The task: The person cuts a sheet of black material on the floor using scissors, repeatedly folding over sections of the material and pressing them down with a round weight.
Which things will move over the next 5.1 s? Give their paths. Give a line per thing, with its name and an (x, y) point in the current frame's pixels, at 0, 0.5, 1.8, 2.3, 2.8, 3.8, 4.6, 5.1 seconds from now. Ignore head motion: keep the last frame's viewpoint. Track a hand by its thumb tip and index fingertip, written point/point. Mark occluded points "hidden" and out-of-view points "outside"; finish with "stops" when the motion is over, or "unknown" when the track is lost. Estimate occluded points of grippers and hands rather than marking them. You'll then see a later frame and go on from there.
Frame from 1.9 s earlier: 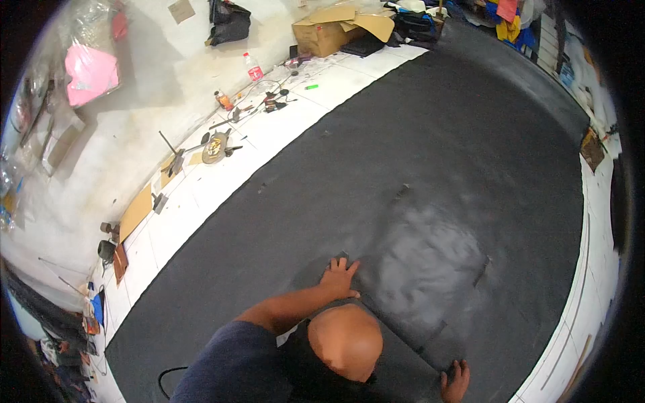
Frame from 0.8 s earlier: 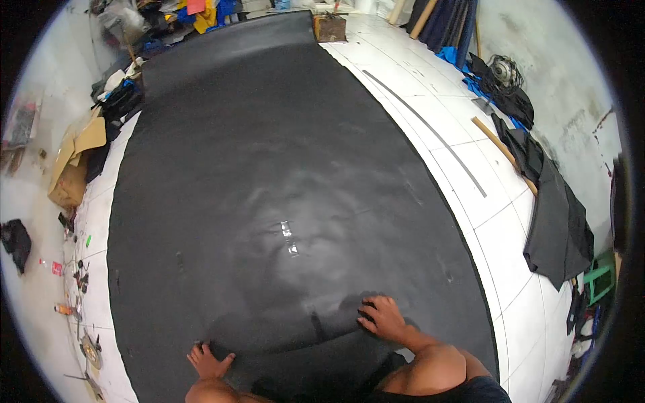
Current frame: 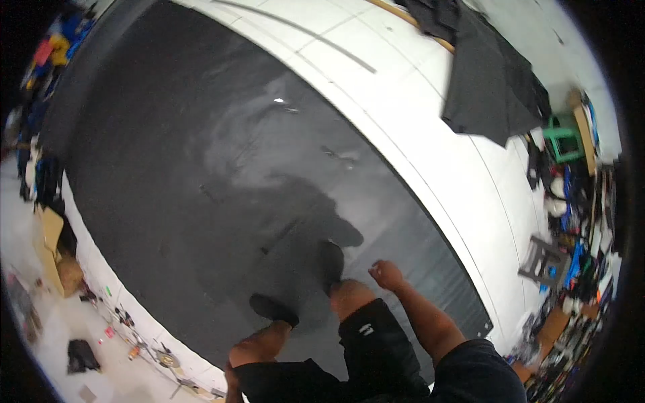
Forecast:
round red can weight: hidden outside outside outside outside outside (414, 402) (311, 325)
left hand: (239, 359)/(240, 360) (289, 367)/(285, 369) outside outside outside outside outside outside
right hand: (369, 271)/(374, 266) (381, 389)/(381, 384) outside outside outside outside outside (311, 354)/(320, 335)

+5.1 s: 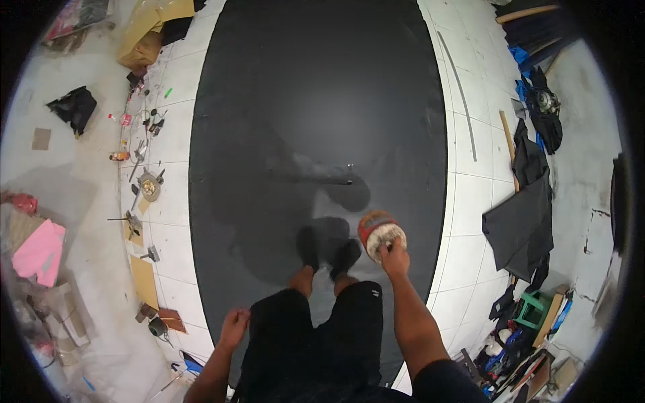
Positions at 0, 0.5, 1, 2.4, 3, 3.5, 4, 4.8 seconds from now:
round red can weight: (381, 235) (349, 169) stops
left hand: (246, 315)/(251, 318) (311, 366)/(314, 370) (367, 306)/(365, 307) (507, 142)/(499, 148) (509, 19)/(503, 22) (518, 28)/(516, 30) (483, 26)/(480, 28) (426, 25)/(422, 23)
right hand: (382, 246)/(395, 239) (347, 167)/(356, 159) (410, 209)/(414, 204) (551, 145)/(548, 148) (536, 51)/(535, 55) (517, 8)/(517, 11) outside outside

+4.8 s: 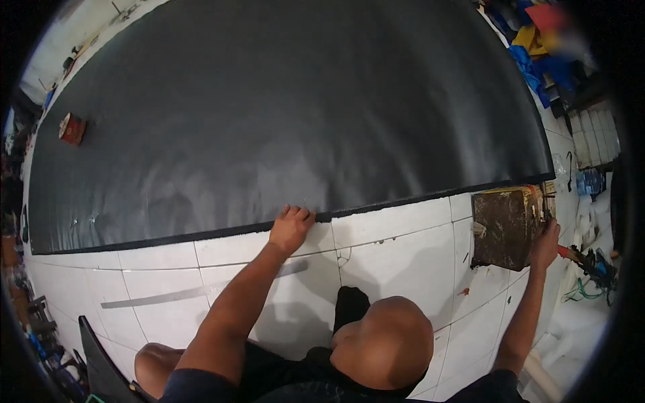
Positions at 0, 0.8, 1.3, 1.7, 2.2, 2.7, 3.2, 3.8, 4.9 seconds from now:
large black-handled scissors: (545, 215) (408, 253) (397, 258) (398, 260) (359, 236) (342, 227) (369, 239) (346, 256) (337, 247)
left hand: (307, 224)/(313, 213) (314, 225)/(317, 218) (318, 225)/(319, 218) (319, 221)/(321, 216) (365, 248)/(360, 239) (344, 226)/(350, 223) (362, 250)/(359, 244) (323, 223)/(324, 209) (323, 220)/(325, 218)
right hand: (543, 227)/(550, 221) (406, 283)/(413, 284) (386, 295)/(400, 288) (393, 292)/(397, 284) (354, 282)/(358, 268) (365, 258)/(354, 250) (353, 275)/(357, 267) (345, 275)/(345, 287) (328, 261)/(335, 272)

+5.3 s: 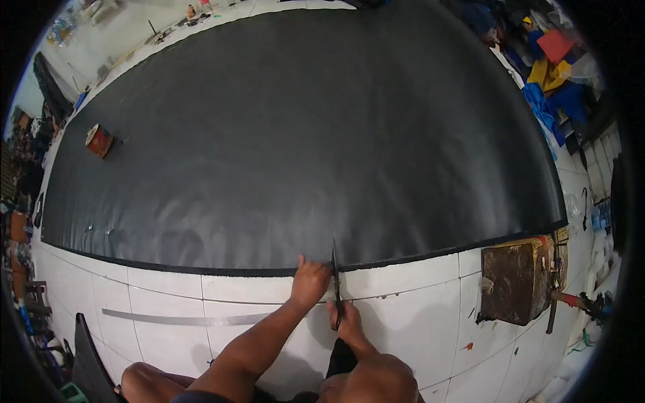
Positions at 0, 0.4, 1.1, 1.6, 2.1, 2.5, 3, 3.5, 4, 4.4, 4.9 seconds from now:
large black-handled scissors: (337, 282) (336, 278) (333, 246) (331, 209) (327, 166) (326, 144) (323, 118) (321, 109) (321, 105) (317, 84) (314, 55)
left hand: (327, 277)/(329, 269) (325, 292)/(327, 269) (322, 292)/(323, 273) (321, 293)/(326, 270) (321, 295)/(327, 270) (323, 295)/(327, 270) (322, 297)/(327, 271) (317, 157)/(299, 139) (323, 163)/(299, 141) (323, 167)/(299, 148) (323, 165)/(299, 147)
right hand: (329, 304)/(334, 315) (331, 296)/(333, 309) (325, 259)/(330, 277) (321, 222)/(328, 241) (317, 173)/(324, 192) (317, 149)/(323, 168) (314, 121)/(320, 137) (314, 111)/(319, 126) (315, 110)/(318, 125) (312, 87)/(318, 100) (308, 57)/(313, 69)

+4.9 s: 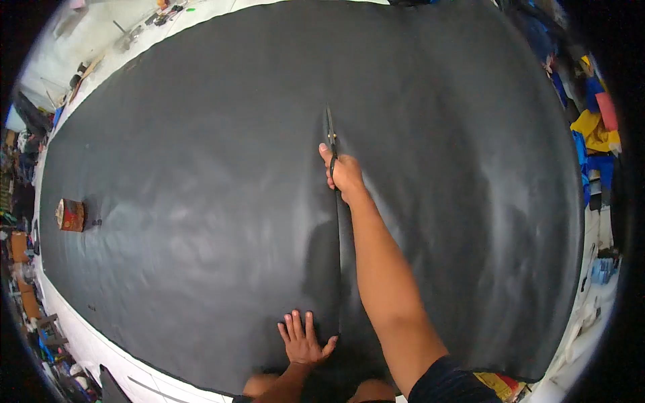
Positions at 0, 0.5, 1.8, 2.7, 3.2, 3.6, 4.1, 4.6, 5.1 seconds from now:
large black-handled scissors: (333, 140) (332, 137) (318, 29) outside (422, 256) (418, 240) outside outside outside
black material sheet on a roll: (403, 176) (403, 176) (403, 176) (403, 176) (403, 176) (403, 176) (403, 176) (403, 176) (488, 288)
left hand: (334, 336)/(306, 314) (307, 133)/(293, 116) (308, 137)/(294, 120) (309, 137)/(296, 126) (310, 134)/(294, 116) (332, 242)/(327, 214) outside outside outside
right hand: (321, 146)/(329, 171) (322, 145)/(330, 166) (309, 29)/(314, 44) (313, 8)/(318, 17) (403, 259)/(429, 249) (406, 269)/(433, 260) outside outside (385, 397)/(388, 390)

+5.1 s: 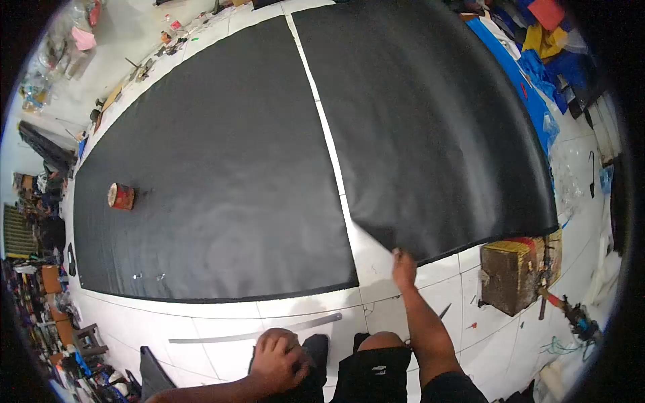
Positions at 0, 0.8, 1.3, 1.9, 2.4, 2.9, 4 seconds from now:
black material sheet on a roll: (428, 131) (470, 20) outside outside (106, 7) (40, 98) (40, 173)
left hand: (307, 367)/(300, 350) (470, 65)/(448, 64) outside outside (100, 33)/(113, 32) (54, 87)/(50, 88) (43, 147)/(43, 145)
right hand: (394, 253)/(398, 255) (560, 188)/(542, 193) unknown

